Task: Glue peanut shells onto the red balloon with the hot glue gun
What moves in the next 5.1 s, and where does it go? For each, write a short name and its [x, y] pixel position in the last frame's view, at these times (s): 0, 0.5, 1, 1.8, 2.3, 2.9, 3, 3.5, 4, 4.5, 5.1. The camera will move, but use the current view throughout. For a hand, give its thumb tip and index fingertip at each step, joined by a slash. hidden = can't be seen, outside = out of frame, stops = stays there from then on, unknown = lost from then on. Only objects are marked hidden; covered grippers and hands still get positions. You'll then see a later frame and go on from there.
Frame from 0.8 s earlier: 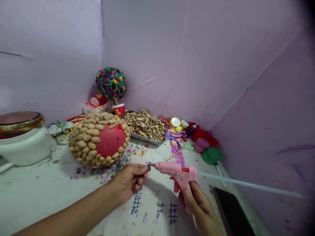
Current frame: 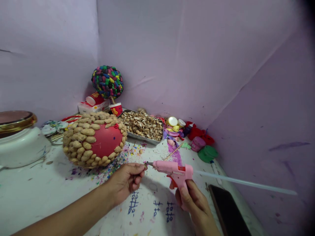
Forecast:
right hand: [180, 184]/[173, 187] [181, 186]/[174, 188] [180, 187]/[172, 185] [182, 188]/[175, 188] [182, 188]/[177, 192] [182, 191]/[173, 186] [181, 191]/[173, 188] [182, 192]/[174, 191] [183, 191]/[175, 194] [183, 189]/[176, 193] [182, 189]/[176, 189]

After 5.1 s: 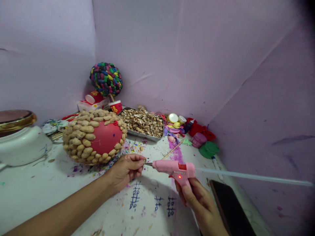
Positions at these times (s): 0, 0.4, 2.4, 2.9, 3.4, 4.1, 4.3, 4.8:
pink hot glue gun: [177, 171] [178, 171] hidden hidden [184, 152] [173, 153] [173, 153] [170, 154]

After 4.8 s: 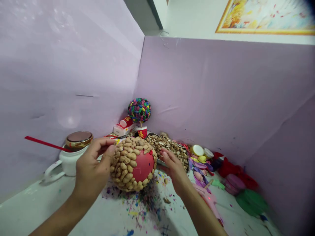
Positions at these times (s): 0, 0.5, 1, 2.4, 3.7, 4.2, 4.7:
red balloon covered in peanut shells: [133, 164] [135, 168] [138, 170] [140, 170] [143, 170] [145, 169] [147, 173]
left hand: [116, 146]/[116, 143] [119, 143]/[118, 143] [125, 161]/[129, 161] [135, 163]/[141, 163] [137, 164]/[142, 167] [138, 161]/[144, 149] [145, 178]/[147, 153]
right hand: [163, 152]/[159, 150] [153, 169]/[158, 157] [157, 173]/[162, 165] [157, 174]/[162, 166] [158, 174]/[163, 166] [165, 172]/[165, 165] [159, 177]/[166, 165]

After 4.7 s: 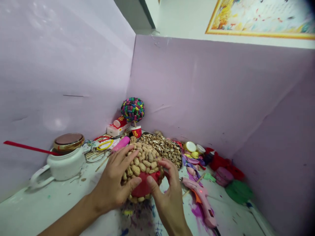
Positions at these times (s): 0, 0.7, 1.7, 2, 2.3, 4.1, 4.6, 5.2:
red balloon covered in peanut shells: [140, 172] [140, 172] [140, 171] [138, 171] [130, 166] [115, 160] stops
peanut shell piece: hidden hidden hidden hidden hidden hidden [168, 164] [167, 197]
left hand: [138, 177]/[139, 152] [137, 177]/[140, 154] [136, 176]/[138, 154] [135, 175]/[137, 153] [123, 166]/[122, 147] [101, 192]/[101, 188] unknown
right hand: [151, 175]/[159, 162] [150, 173]/[157, 165] [153, 174]/[155, 162] [151, 172]/[157, 161] [144, 173]/[154, 155] [161, 147]/[160, 148] [167, 163]/[166, 165] [169, 197]/[168, 199]

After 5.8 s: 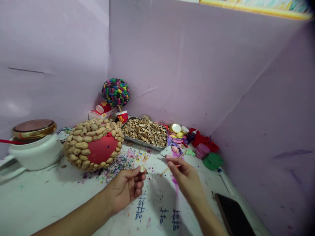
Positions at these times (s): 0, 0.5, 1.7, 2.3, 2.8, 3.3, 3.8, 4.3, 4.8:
pink hot glue gun: [173, 160] [180, 164] [157, 162] [158, 164] [164, 172] [170, 179] stops
peanut shell piece: [142, 168] [140, 168] [148, 181] [148, 181] [141, 168] [141, 168] [142, 169] stops
left hand: [142, 168]/[144, 172] [141, 168]/[142, 171] [147, 181]/[148, 185] [146, 185]/[147, 186] [140, 170]/[142, 172] [140, 169]/[140, 172] [141, 169]/[140, 173] stops
right hand: [169, 162]/[166, 162] [178, 174]/[184, 180] [149, 175]/[155, 175] [150, 176]/[156, 177] unknown

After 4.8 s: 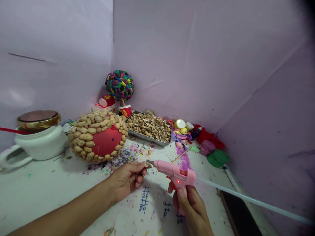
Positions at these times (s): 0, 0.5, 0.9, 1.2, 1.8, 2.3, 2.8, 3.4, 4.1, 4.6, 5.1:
left hand: [146, 164]/[144, 167] [146, 165]/[144, 168] [146, 164]/[144, 167] [146, 163]/[144, 166] [146, 162]/[144, 166] [145, 164]/[144, 165] [146, 164]/[146, 165] [149, 163]/[145, 164] [149, 163]/[145, 163] [147, 162]/[145, 160] [147, 161]/[145, 159]
right hand: [179, 187]/[170, 184] [180, 186]/[172, 188] [180, 188]/[173, 190] [181, 188]/[173, 191] [180, 190]/[172, 196] stops

